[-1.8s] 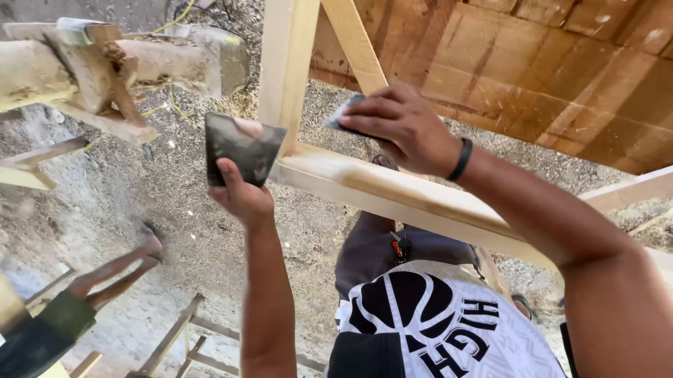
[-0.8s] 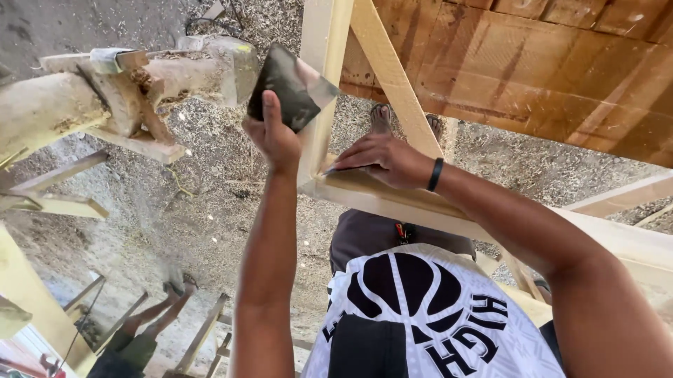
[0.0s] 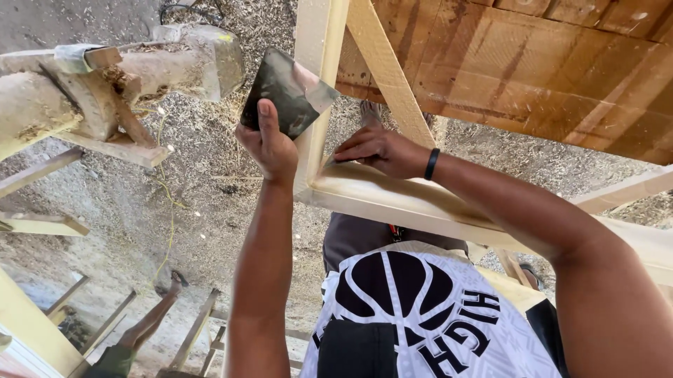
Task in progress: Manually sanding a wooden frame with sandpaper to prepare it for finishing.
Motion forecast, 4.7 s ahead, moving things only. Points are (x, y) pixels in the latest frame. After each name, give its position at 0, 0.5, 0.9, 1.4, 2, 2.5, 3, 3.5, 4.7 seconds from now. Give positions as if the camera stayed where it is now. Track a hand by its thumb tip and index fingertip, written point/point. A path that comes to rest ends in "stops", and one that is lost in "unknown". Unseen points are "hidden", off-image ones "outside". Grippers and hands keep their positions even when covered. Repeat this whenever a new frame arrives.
bluish metal putty spreader: (345, 159) (336, 164) (361, 150) (350, 157) (354, 157) (342, 170) (340, 174) (349, 161) (345, 187)
left hand: (262, 102)/(279, 98) (263, 101)/(284, 103) (264, 99)/(285, 109) (257, 98)/(284, 110) (257, 99)/(279, 91) (259, 99)/(282, 108) (269, 105)/(278, 94) (259, 97)/(279, 97) (252, 96)/(271, 68)
right hand: (358, 167)/(334, 162) (353, 166)/(325, 166) (360, 149)/(348, 136) (346, 158)/(346, 145) (351, 156)/(351, 145) (336, 173)/(336, 165) (341, 174)/(337, 168) (343, 158)/(340, 150) (357, 188)/(348, 179)

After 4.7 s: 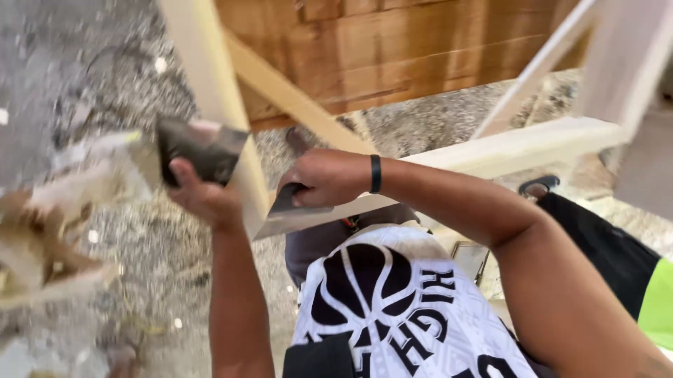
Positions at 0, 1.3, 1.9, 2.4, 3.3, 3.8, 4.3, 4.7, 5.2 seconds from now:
wide metal scraper blade with pink putty: (200, 151) outside (592, 114) (638, 146) (635, 130) (549, 147) (514, 135) (536, 137) (534, 138)
bluish metal putty spreader: (294, 203) outside outside outside outside (650, 79) (585, 103) (592, 107) (586, 105)
left hand: (175, 162)/(183, 136) outside (585, 117)/(586, 111) (629, 157)/(617, 136) (635, 138)/(625, 134) (558, 159)/(534, 154) (514, 152)/(502, 144) (536, 151)/(532, 140) (534, 150)/(530, 142)
right hand: (304, 199)/(294, 196) outside outside outside outside (663, 72)/(642, 84) (595, 97)/(580, 101) (598, 96)/(594, 92) (594, 94)/(588, 93)

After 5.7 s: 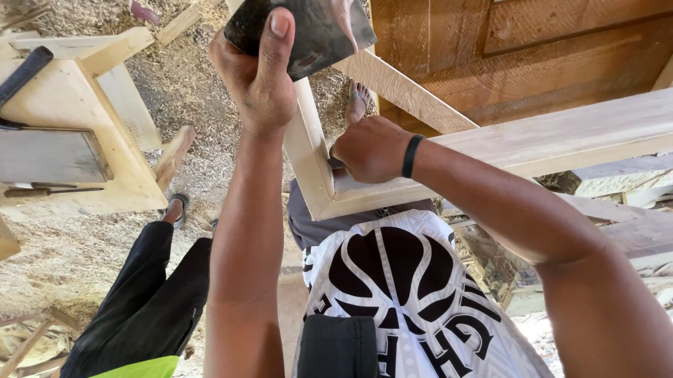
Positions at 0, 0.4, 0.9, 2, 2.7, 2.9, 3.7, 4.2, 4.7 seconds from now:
wide metal scraper blade with pink putty: (303, 31) (305, 37) (306, 39) (310, 43) (310, 43) (309, 46) (311, 44) (315, 48) (315, 50)
bluish metal putty spreader: (336, 163) (337, 179) hidden (336, 159) (336, 170) (341, 156) (343, 156) (339, 178) (334, 196)
right hand: (353, 164)/(357, 164) (357, 181)/(354, 182) (367, 179)/(348, 182) (357, 158)/(356, 159) (356, 169)/(363, 172) (358, 159)/(360, 155) (357, 160)/(360, 156) (352, 178)/(351, 180) (362, 199)/(355, 199)

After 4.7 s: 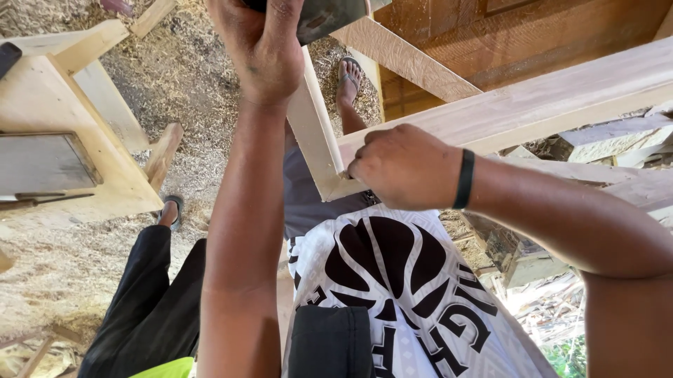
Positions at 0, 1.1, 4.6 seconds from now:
wide metal scraper blade with pink putty: (321, 13) (337, 18) (317, 24)
bluish metal putty spreader: (346, 174) (372, 207) (359, 196)
left hand: outside/(290, 6) outside/(325, 11) outside/(286, 5)
right hand: (376, 174)/(368, 176) (350, 230)/(351, 197) (343, 226)/(327, 203)

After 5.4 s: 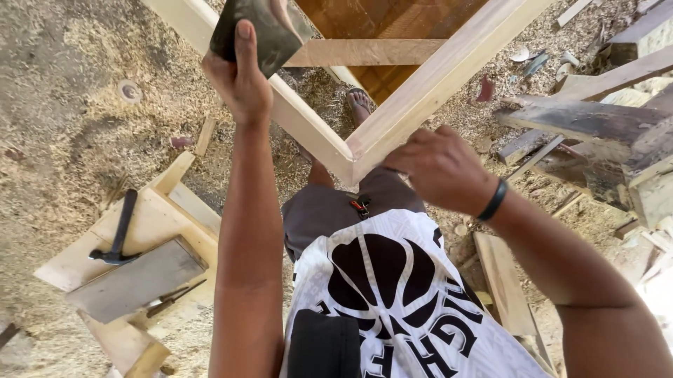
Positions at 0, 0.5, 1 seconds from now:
wide metal scraper blade with pink putty: (258, 34) (243, 31) (252, 27)
bluish metal putty spreader: (391, 168) (345, 104) (357, 122)
left hand: (242, 32)/(259, 43) (223, 38)/(227, 36) (230, 31)/(247, 36)
right hand: (418, 165)/(387, 164) (355, 95)/(344, 103) (342, 112)/(344, 117)

